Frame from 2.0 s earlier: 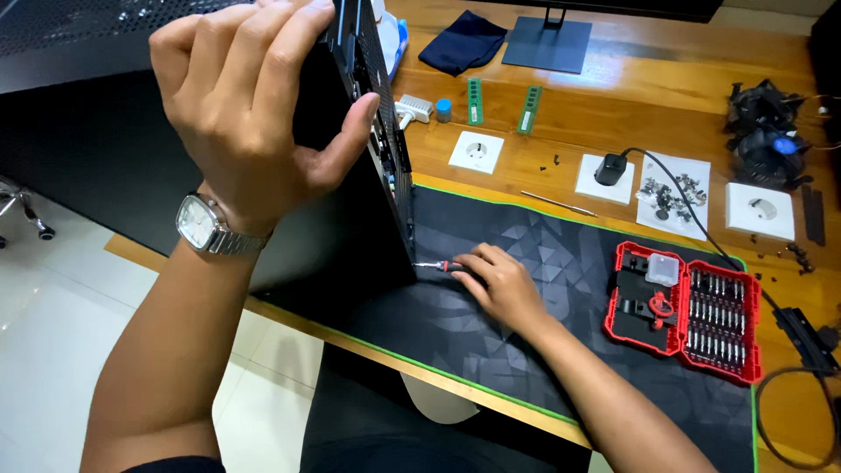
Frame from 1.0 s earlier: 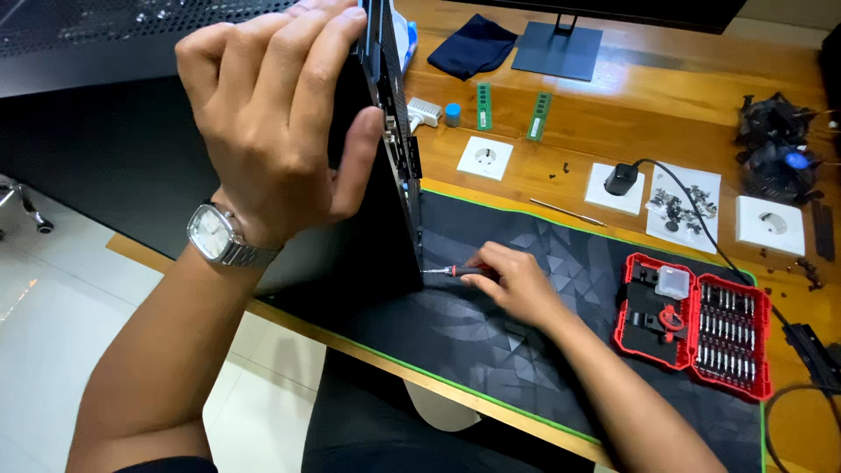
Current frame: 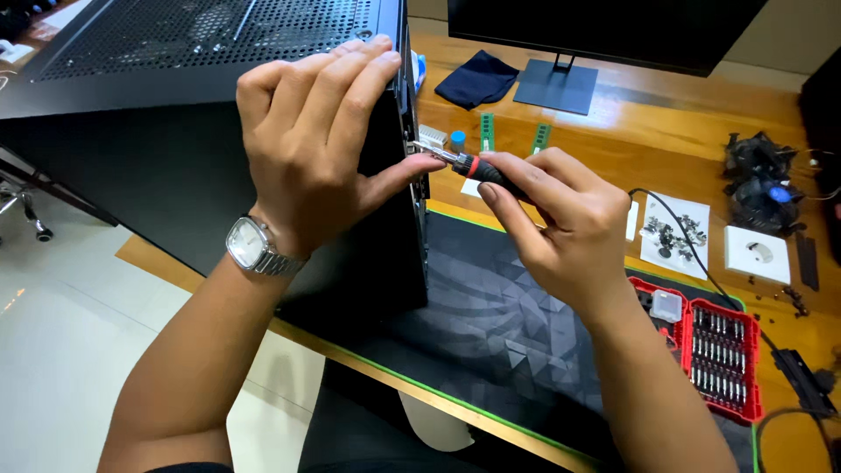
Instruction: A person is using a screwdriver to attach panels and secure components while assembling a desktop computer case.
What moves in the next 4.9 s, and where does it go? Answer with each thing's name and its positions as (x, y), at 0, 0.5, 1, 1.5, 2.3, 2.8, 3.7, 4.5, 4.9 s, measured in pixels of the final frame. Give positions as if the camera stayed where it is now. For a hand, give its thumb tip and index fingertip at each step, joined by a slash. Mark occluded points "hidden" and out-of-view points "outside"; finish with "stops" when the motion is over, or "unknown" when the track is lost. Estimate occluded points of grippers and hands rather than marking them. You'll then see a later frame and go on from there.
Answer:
red and black screwdriver: (486, 171) (485, 164) (490, 148) (496, 133) (520, 161) (476, 293) (528, 291) (526, 291) (523, 297)
black desktop computer case: (236, 158) (240, 156) (235, 154) (229, 151) (239, 161) (253, 170) (188, 177) (253, 199) (297, 198)
left hand: (453, 163)/(393, 59) (446, 150)/(393, 59) (443, 140)/(394, 56) (442, 129)/(393, 58) (444, 134)/(393, 57) (438, 122)/(400, 55) (419, 121)/(378, 57) stops
right hand: (486, 185)/(484, 155) (481, 177)/(480, 149) (484, 159)/(482, 135) (481, 150)/(494, 127) (509, 177)/(521, 166) (472, 296)/(476, 293) (519, 298)/(525, 298) stops

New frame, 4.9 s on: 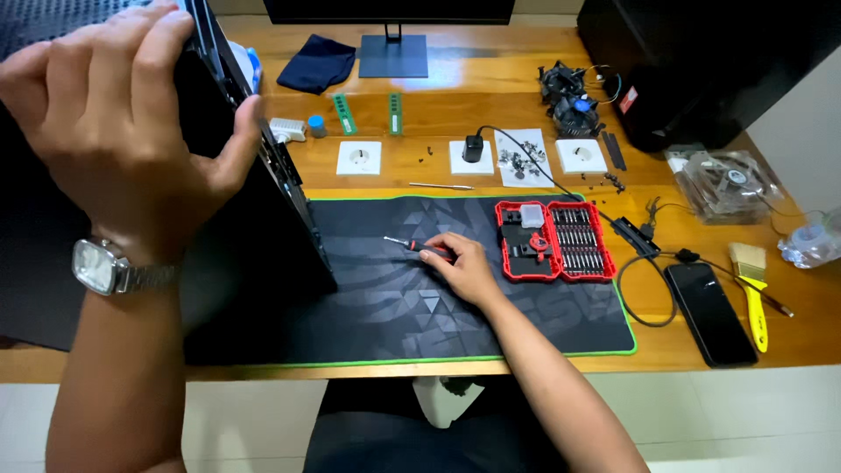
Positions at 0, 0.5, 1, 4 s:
red and black screwdriver: (424, 248) (414, 246) (386, 249) (396, 250)
black desktop computer case: (131, 197) (75, 203) (66, 189) (228, 227)
left hand: (252, 78)/(181, 20) (245, 76)/(181, 16) (247, 76)/(186, 14) (208, 116)/(210, 104)
right hand: (423, 252)/(427, 248) (412, 251)/(415, 248) (386, 254)/(389, 254) (396, 253)/(400, 248)

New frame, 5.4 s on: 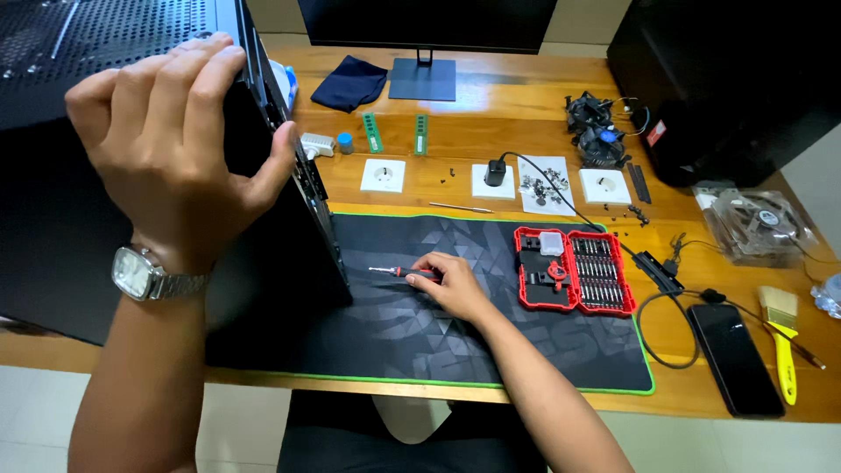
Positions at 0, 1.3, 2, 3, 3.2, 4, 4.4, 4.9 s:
red and black screwdriver: (411, 273) (413, 271) (407, 275) (391, 271) (391, 271) (391, 274) (390, 273) (413, 195)
black desktop computer case: (145, 204) (126, 202) (129, 213) (194, 181) (191, 175) (200, 174) (202, 170) (141, 175)
left hand: (282, 109)/(238, 58) (285, 110)/(236, 53) (285, 109)/(240, 58) (292, 112)/(242, 63) (293, 114)/(247, 58) (287, 111)/(232, 78) (289, 112)/(235, 64) (351, 175)/(241, 55)
right hand: (409, 278)/(413, 276) (411, 277)/(414, 275) (407, 281)/(409, 277) (392, 274)/(395, 268) (392, 277)/(395, 274) (394, 281)/(398, 271) (391, 280)/(394, 274) (409, 203)/(411, 190)

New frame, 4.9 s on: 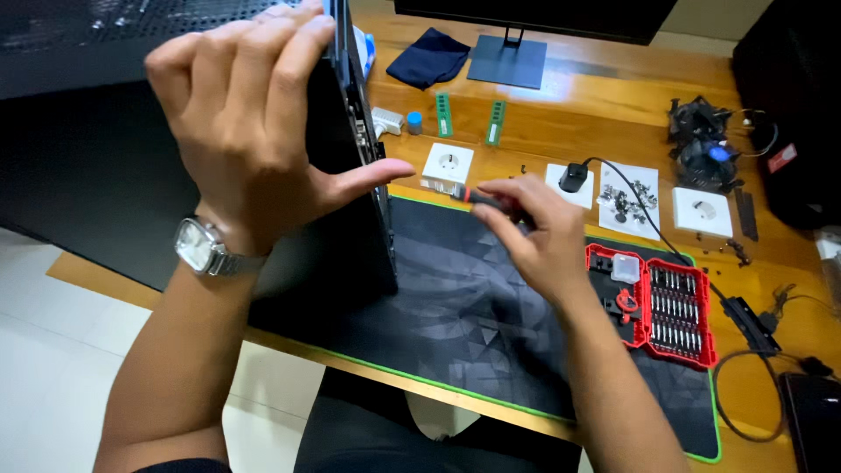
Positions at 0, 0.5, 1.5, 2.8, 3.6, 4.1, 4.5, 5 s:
red and black screwdriver: (481, 198) (447, 139) (461, 108) (493, 283) stops
black desktop computer case: (197, 158) (149, 153) (124, 146) (257, 167) (291, 159) (333, 166) (356, 170) (322, 187)
left hand: (421, 181)/(320, 28) (403, 120)/(321, 25) (381, 101)/(321, 23) (209, 327)/(195, 319) (239, 321)/(222, 325) (293, 376)/(295, 355) (359, 380)/(370, 357) (306, 332)/(245, 283)
right hand: (476, 207)/(480, 194) (430, 152)/(437, 134) (440, 122)/(453, 92) (425, 302)/(437, 287) (394, 275)/(408, 267) (419, 259)/(446, 232) (420, 280)/(431, 258) (659, 382)/(658, 377)

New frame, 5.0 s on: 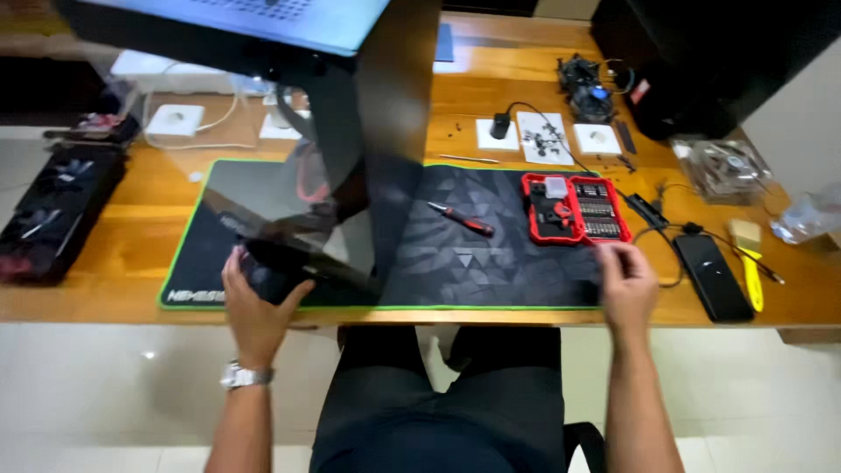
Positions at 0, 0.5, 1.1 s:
black desktop computer case: (302, 145) (270, 138) (297, 161)
left hand: (311, 285)/(239, 251) (325, 299)/(263, 276) (279, 288)/(269, 289)
right hand: (603, 247)/(601, 245) (727, 300)/(765, 291) (697, 290)/(750, 279)

